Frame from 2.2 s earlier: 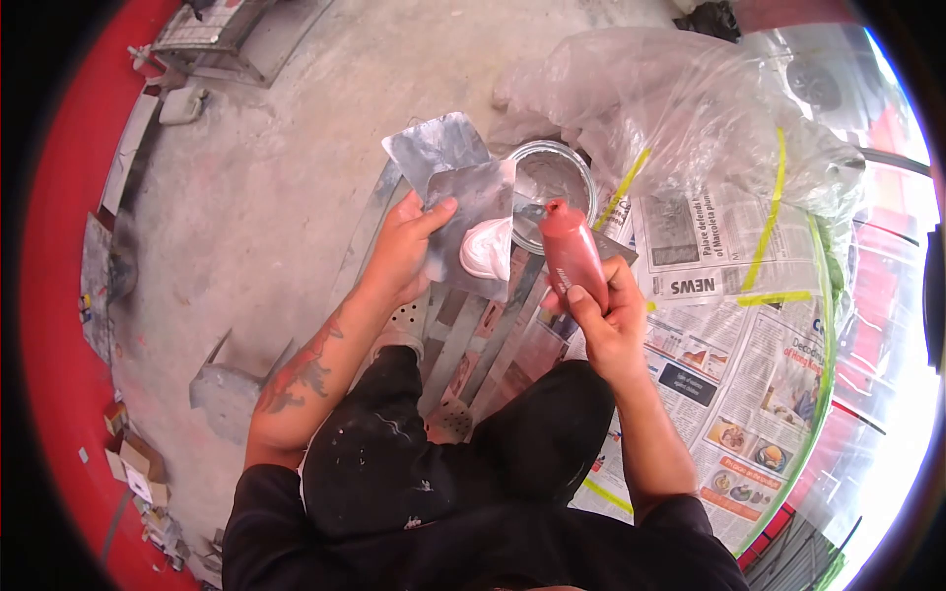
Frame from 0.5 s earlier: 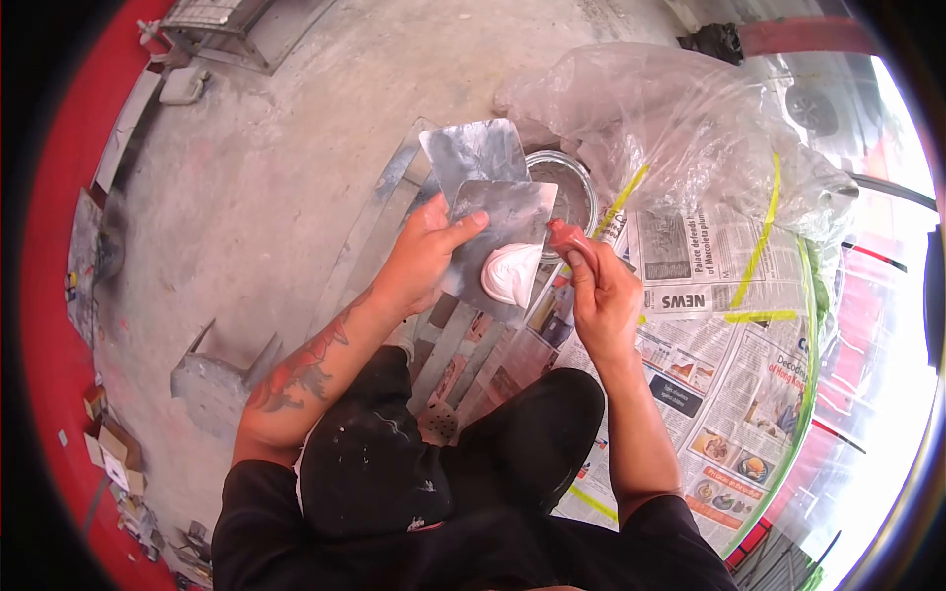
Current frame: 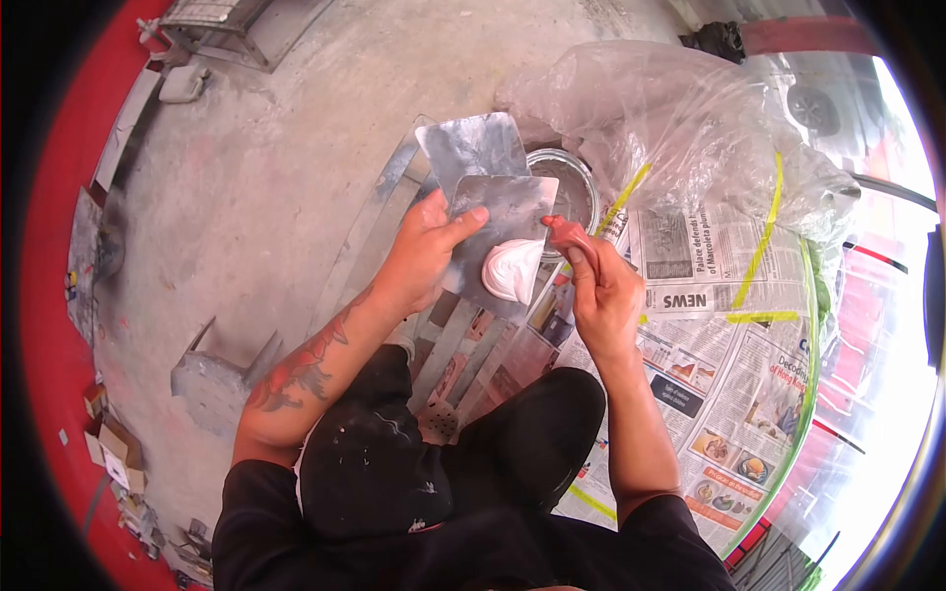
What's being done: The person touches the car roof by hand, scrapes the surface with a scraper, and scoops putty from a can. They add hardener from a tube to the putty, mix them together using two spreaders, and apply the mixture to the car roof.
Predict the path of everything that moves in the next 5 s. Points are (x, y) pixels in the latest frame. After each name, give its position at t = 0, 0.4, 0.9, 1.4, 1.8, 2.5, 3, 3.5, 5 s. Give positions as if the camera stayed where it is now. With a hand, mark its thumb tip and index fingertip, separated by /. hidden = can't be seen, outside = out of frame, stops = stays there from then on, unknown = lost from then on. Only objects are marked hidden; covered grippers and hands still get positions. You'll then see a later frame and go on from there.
red hardener tube: (571, 238) (567, 239) (568, 239) (541, 248) (433, 252) hidden hidden hidden hidden
metal spreader with putty: (498, 241) (494, 238) (495, 238) (469, 213) (343, 156) (635, 581) hidden hidden hidden
plain metal spreader: (471, 152) (466, 148) (468, 148) (432, 123) (308, 110) (772, 372) hidden hidden hidden
left hand: (486, 212)/(487, 182) (481, 209)/(482, 183) (481, 210)/(480, 180) (450, 186)/(463, 158) (310, 146)/(331, 129) (683, 543)/(692, 463) unknown
right hand: (570, 250)/(571, 241) (567, 251)/(567, 245) (570, 252)/(571, 246) (540, 264)/(540, 253) (433, 261)/(438, 244) (793, 435)/(755, 389) unknown

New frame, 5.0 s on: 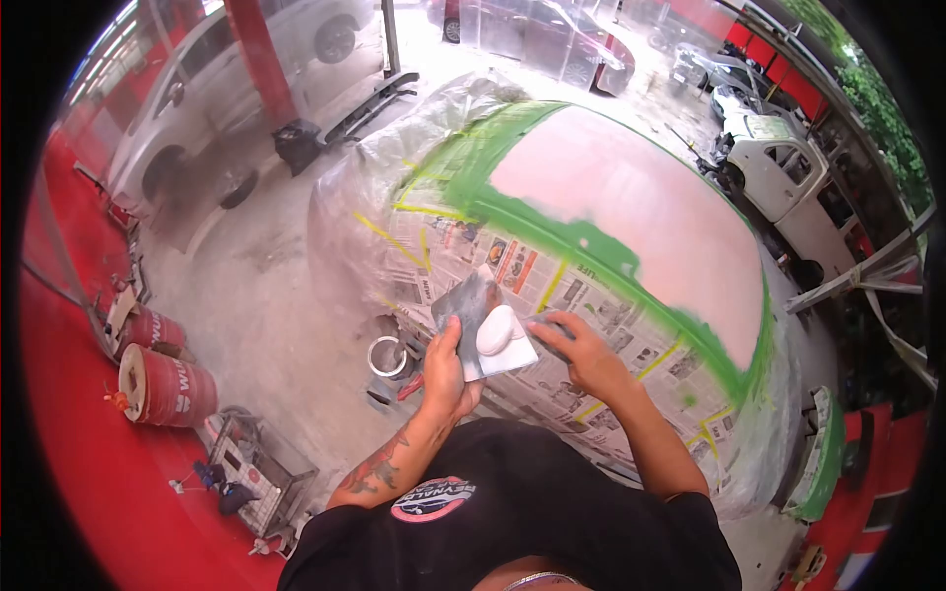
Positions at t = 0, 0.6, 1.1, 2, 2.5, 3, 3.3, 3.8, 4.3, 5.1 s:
metal spreader with putty: (483, 325) (501, 295) (476, 302) (473, 288) (450, 275) (467, 287) (491, 302) (454, 288) (453, 288) (447, 278)
plain metal spreader: (544, 328) (529, 320) (525, 322) (521, 319) (523, 328) (538, 316) (542, 284) (530, 334) (497, 334) (535, 335)
left hand: (450, 316)/(478, 308) (485, 299)/(492, 322) (444, 294)/(478, 285) (454, 294)/(486, 290) (413, 268)/(446, 259) (433, 284)/(456, 277) (472, 293)/(487, 311) (423, 280)/(454, 271) (432, 301)/(453, 286) (409, 272)/(442, 261)
right hand: (566, 356)/(537, 323) (557, 349)/(524, 329) (532, 346)/(521, 301) (539, 341)/(507, 319) (536, 366)/(510, 344) (541, 332)/(532, 303) (556, 306)/(526, 281) (525, 374)/(504, 342) (536, 354)/(501, 325) (545, 373)/(520, 355)

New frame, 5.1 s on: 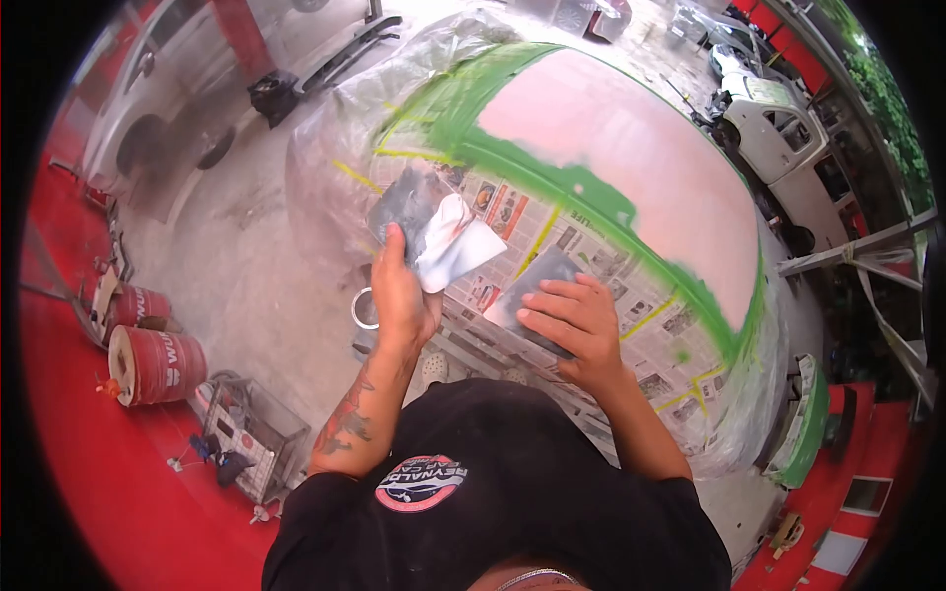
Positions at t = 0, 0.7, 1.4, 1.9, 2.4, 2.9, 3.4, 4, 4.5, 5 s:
metal spreader with putty: (435, 230) (462, 255) (438, 239) (458, 260) (464, 259) (467, 261) (460, 260) (453, 274) (467, 276) (436, 247)
plain metal spreader: (537, 297) (534, 286) (521, 307) (562, 275) (520, 299) (512, 291) (507, 285) (540, 262) (504, 258) (525, 307)
left hand: (390, 226)/(428, 211) (424, 246)/(453, 237) (403, 235)/(433, 225) (420, 261)/(456, 245) (439, 266)/(463, 245) (446, 272)/(472, 254) (435, 268)/(468, 249) (409, 272)/(444, 255) (441, 261)/(471, 266) (394, 243)/(426, 230)
right hand: (547, 339)/(521, 321) (549, 311)/(529, 275) (548, 339)/(515, 327) (564, 295)/(541, 257) (546, 310)/(515, 281) (544, 306)/(510, 277) (532, 303)/(502, 278) (543, 289)/(532, 257) (521, 278)/(485, 262) (542, 341)/(512, 319)

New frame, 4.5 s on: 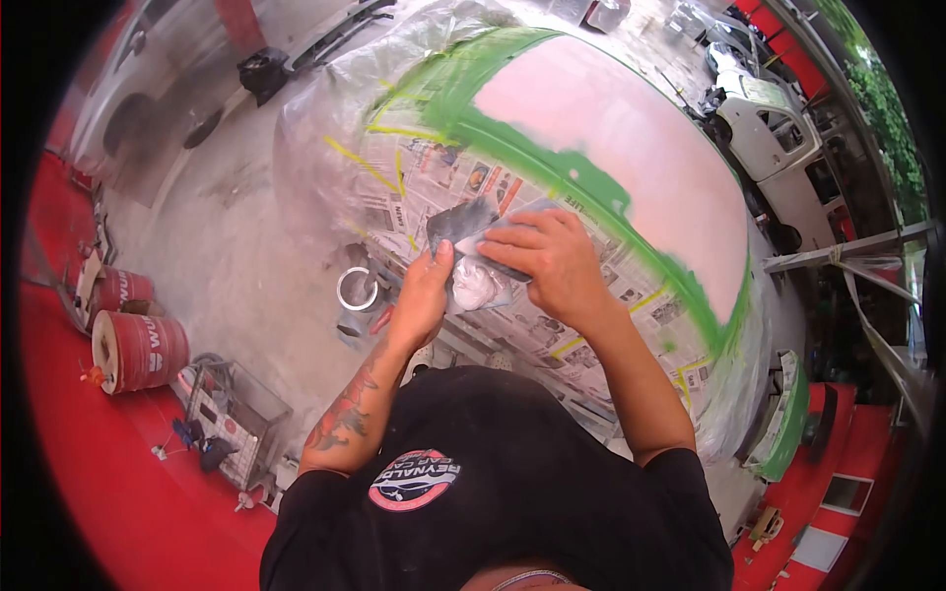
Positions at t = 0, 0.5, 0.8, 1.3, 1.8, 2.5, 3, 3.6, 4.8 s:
metal spreader with putty: (470, 257) (437, 225) (464, 267) (450, 248) (437, 234) (451, 235) (450, 238) (449, 248) (434, 234)
plain metal spreader: (511, 239) (536, 290) (521, 268) (536, 250) (481, 286) (506, 251) (499, 239) (504, 270) (517, 301)
left hand: (444, 240)/(473, 246) (394, 220)/(428, 208) (424, 253)/(458, 242) (409, 246)/(432, 231) (408, 250)/(443, 247) (428, 251)/(466, 246) (429, 254)/(455, 239) (406, 245)/(452, 234) (394, 229)/(425, 218)
right hand: (528, 261)/(492, 242) (551, 326)/(527, 303) (536, 300)/(504, 268) (539, 277)/(526, 253) (523, 297)/(491, 266) (542, 271)/(512, 235) (528, 268)/(503, 232) (528, 304)/(501, 273) (540, 340)/(503, 320)

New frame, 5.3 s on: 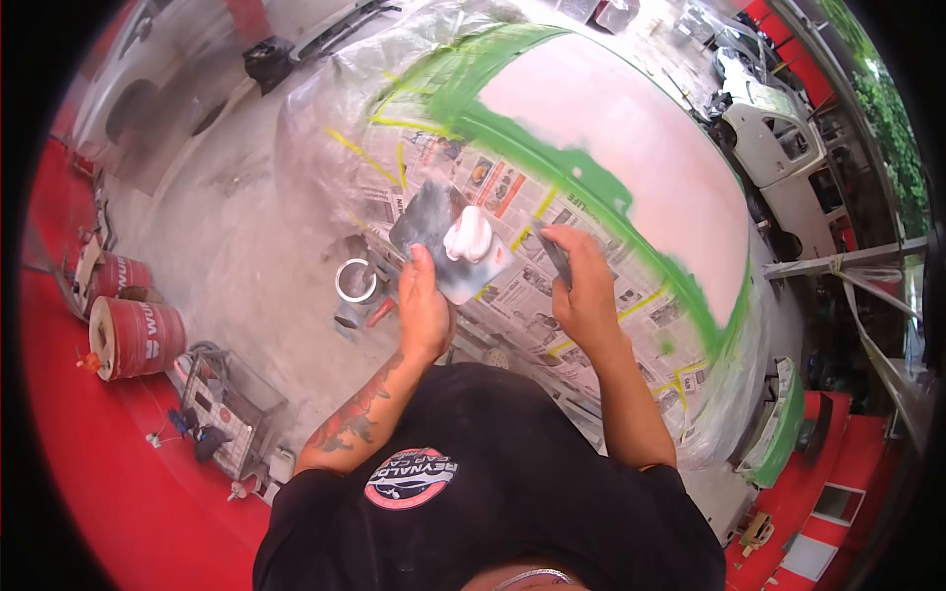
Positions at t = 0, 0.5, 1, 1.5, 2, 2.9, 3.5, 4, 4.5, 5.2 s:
metal spreader with putty: (451, 241) (459, 242) (456, 237) (449, 244) (448, 237) (457, 251) (483, 261) (478, 221) (521, 248) (492, 239)
plain metal spreader: (556, 257) (519, 263) (507, 263) (503, 267) (508, 280) (524, 272) (548, 248) (596, 293) (606, 278) (529, 276)
left hand: (412, 246)/(446, 229) (431, 254)/(468, 245) (435, 255)/(469, 253) (410, 237)/(454, 228) (409, 236)/(437, 227) (413, 237)/(448, 227) (467, 245)/(470, 263) (449, 216)/(473, 208) (481, 240)/(511, 229) (471, 245)/(492, 242)
right hand: (560, 271)/(547, 231) (553, 290)/(522, 250) (532, 291)/(501, 263) (520, 300)/(489, 267) (539, 303)/(518, 268) (535, 303)/(508, 270) (549, 286)/(521, 266) (591, 330)/(576, 310) (611, 298)/(606, 259) (563, 302)/(535, 270)

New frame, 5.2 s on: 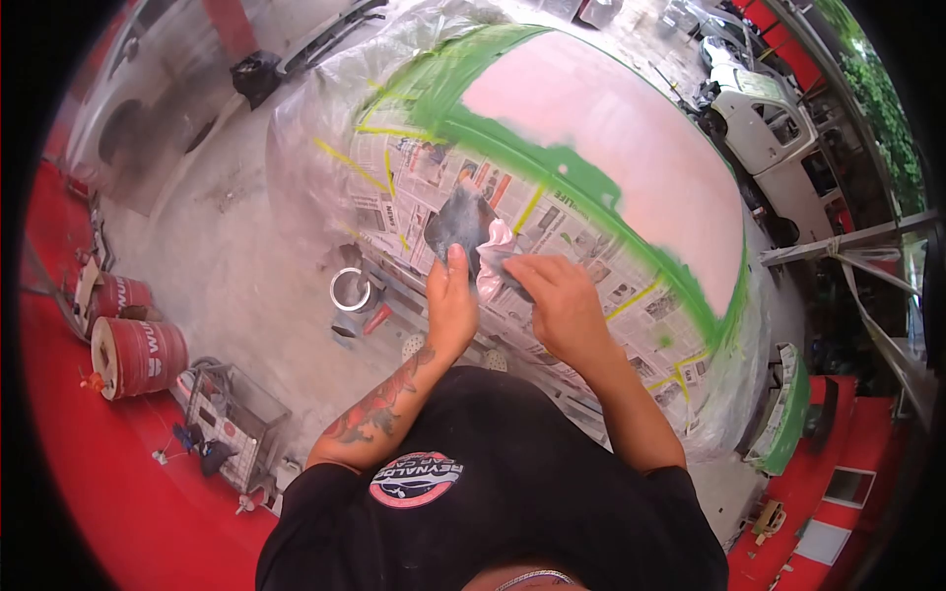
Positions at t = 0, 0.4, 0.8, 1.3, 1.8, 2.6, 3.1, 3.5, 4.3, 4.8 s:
metal spreader with putty: (469, 239) (474, 242) (465, 235) (452, 237) (443, 247) (442, 233) (450, 237) (449, 242) (430, 246) (416, 246)
plain metal spreader: (507, 273) (502, 288) (532, 284) (523, 273) (494, 294) (484, 271) (490, 260) (501, 255) (475, 249) (461, 251)
left hand: (447, 246)/(470, 242) (458, 233)/(466, 258) (430, 226)/(462, 215) (412, 228)/(438, 218) (414, 233)/(437, 242) (416, 248)/(450, 242) (432, 254)/(457, 241) (427, 259)/(464, 254) (406, 269)/(446, 256) (384, 253)/(417, 232)
right hand: (544, 298)/(512, 267) (527, 318)/(489, 301) (531, 305)/(516, 271) (543, 293)/(527, 262) (526, 323)/(481, 312) (518, 301)/(488, 267) (525, 280)/(500, 247) (525, 287)/(496, 255) (504, 275)/(465, 244) (504, 271)/(460, 244)

